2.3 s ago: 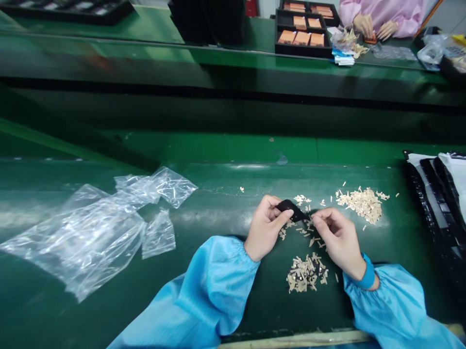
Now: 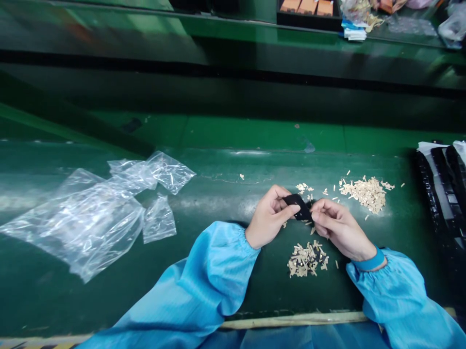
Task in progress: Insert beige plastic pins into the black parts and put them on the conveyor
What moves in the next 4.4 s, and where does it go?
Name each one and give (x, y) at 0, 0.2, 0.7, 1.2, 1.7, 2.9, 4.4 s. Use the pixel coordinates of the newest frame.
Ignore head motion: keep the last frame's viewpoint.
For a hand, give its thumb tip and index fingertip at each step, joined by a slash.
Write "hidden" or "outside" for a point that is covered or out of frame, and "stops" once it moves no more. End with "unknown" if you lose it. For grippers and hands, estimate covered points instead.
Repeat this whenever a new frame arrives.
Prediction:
left hand: (302, 206)/(287, 204) (303, 208)/(289, 205) (298, 200)/(295, 186) (298, 201)/(289, 192) (300, 203)/(291, 194) (300, 202)/(291, 193) (303, 205)/(291, 201)
right hand: (312, 213)/(314, 216) (312, 217)/(316, 222) (321, 201)/(322, 208) (317, 210)/(318, 210) (319, 208)/(320, 214) (316, 215)/(313, 219) (307, 219)/(309, 206)

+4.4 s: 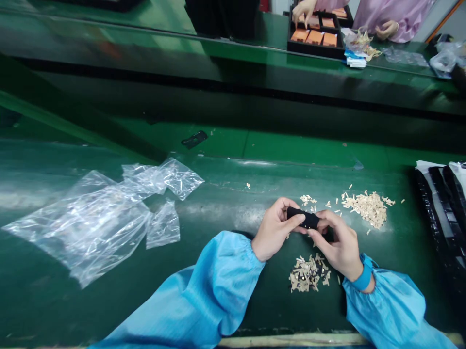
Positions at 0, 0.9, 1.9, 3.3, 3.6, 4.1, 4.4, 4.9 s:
black plastic plate: (304, 219) (347, 132) stops
small beige and black pin: hidden hidden hidden hidden (313, 241) (320, 238) (318, 235) (313, 229)
left hand: (309, 216)/(296, 211) (293, 197)/(293, 197) (297, 199)/(299, 202) (309, 233)/(313, 233) (305, 246)/(312, 245) (309, 257)/(313, 261) (301, 223)/(301, 229) (305, 226)/(301, 220)
right hand: (311, 231)/(313, 217) (323, 216)/(319, 209) (296, 289)/(300, 282) (312, 248)/(317, 252) (313, 243)/(316, 248) (319, 234)/(323, 238) (315, 235)/(319, 238) (315, 220)/(319, 223)

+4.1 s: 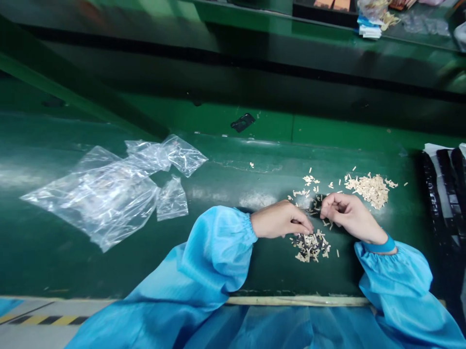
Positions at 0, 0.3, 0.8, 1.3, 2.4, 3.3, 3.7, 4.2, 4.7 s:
small beige and black pin: (321, 215) (319, 213) (314, 207) hidden hidden hidden (312, 188) (312, 185) (311, 189)
left hand: (310, 233)/(313, 236) (303, 202)/(303, 208) (306, 206)/(302, 200) (270, 247)/(287, 238) (275, 206)/(291, 190) (329, 176)/(339, 161) (316, 182)/(308, 195) (312, 184)/(304, 191) (309, 187)/(307, 193)
right hand: (320, 212)/(323, 216) (316, 213)/(320, 216) (317, 198)/(320, 202) (349, 227)/(349, 235) (349, 191)/(348, 197) (350, 176)/(348, 177) (316, 193)/(306, 193) (317, 188)/(316, 185) (312, 191)/(313, 196)

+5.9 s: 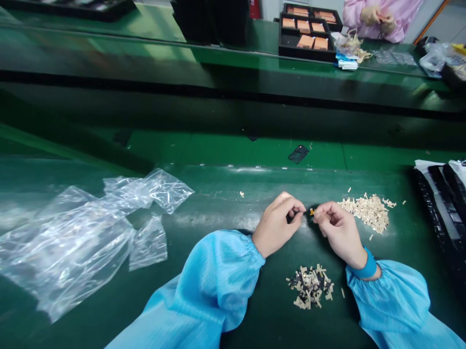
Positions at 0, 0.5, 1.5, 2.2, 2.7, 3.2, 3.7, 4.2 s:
black plastic plate: (251, 135) (251, 135) (251, 135) (251, 135) (251, 135) (270, 141) (286, 147) (313, 211)
small beige and black pin: (311, 211) (310, 213) (308, 215) (307, 227) (308, 232) (310, 220) (311, 217) (315, 215)
left hand: (298, 211)/(304, 214) (304, 212)/(310, 211) (304, 216)/(305, 220) (301, 234)/(299, 226) (304, 241)/(303, 228) (293, 145)/(289, 131) (282, 146)/(284, 145) (307, 198)/(297, 197)
right hand: (314, 215)/(316, 217) (311, 215)/(314, 219) (312, 221)/(305, 220) (308, 226)/(310, 233) (310, 244)/(314, 245) (312, 218)/(314, 223) (314, 217)/(315, 220) (312, 218)/(317, 220)

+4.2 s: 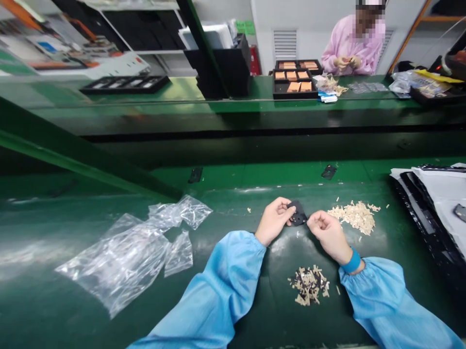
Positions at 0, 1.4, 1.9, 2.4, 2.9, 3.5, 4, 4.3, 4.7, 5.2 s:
black plastic plate: (296, 213) (286, 215) (285, 214) (286, 213) (288, 214) stops

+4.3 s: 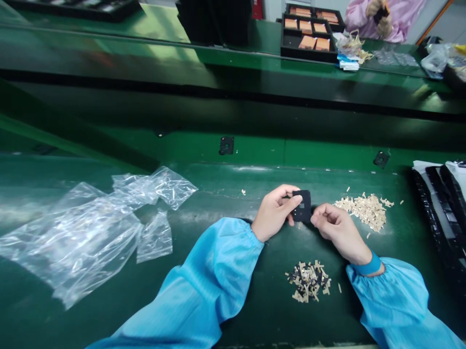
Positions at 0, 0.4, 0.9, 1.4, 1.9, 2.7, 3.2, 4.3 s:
small beige and black pin: (311, 219) (313, 218) (313, 218) (314, 219) (317, 208) (316, 210) hidden hidden
left hand: (304, 198)/(300, 194) (304, 198)/(300, 196) (303, 198)/(299, 196) (307, 203)/(301, 198) (306, 200)/(300, 188) (306, 202)/(300, 191) (305, 201)/(297, 191) (313, 211)/(316, 196)
right hand: (309, 217)/(316, 223) (312, 215)/(318, 223) (313, 215)/(319, 224) (313, 218)/(319, 227) (323, 211)/(322, 211) (321, 214)/(320, 219) (318, 217)/(315, 221) (317, 210)/(319, 219)

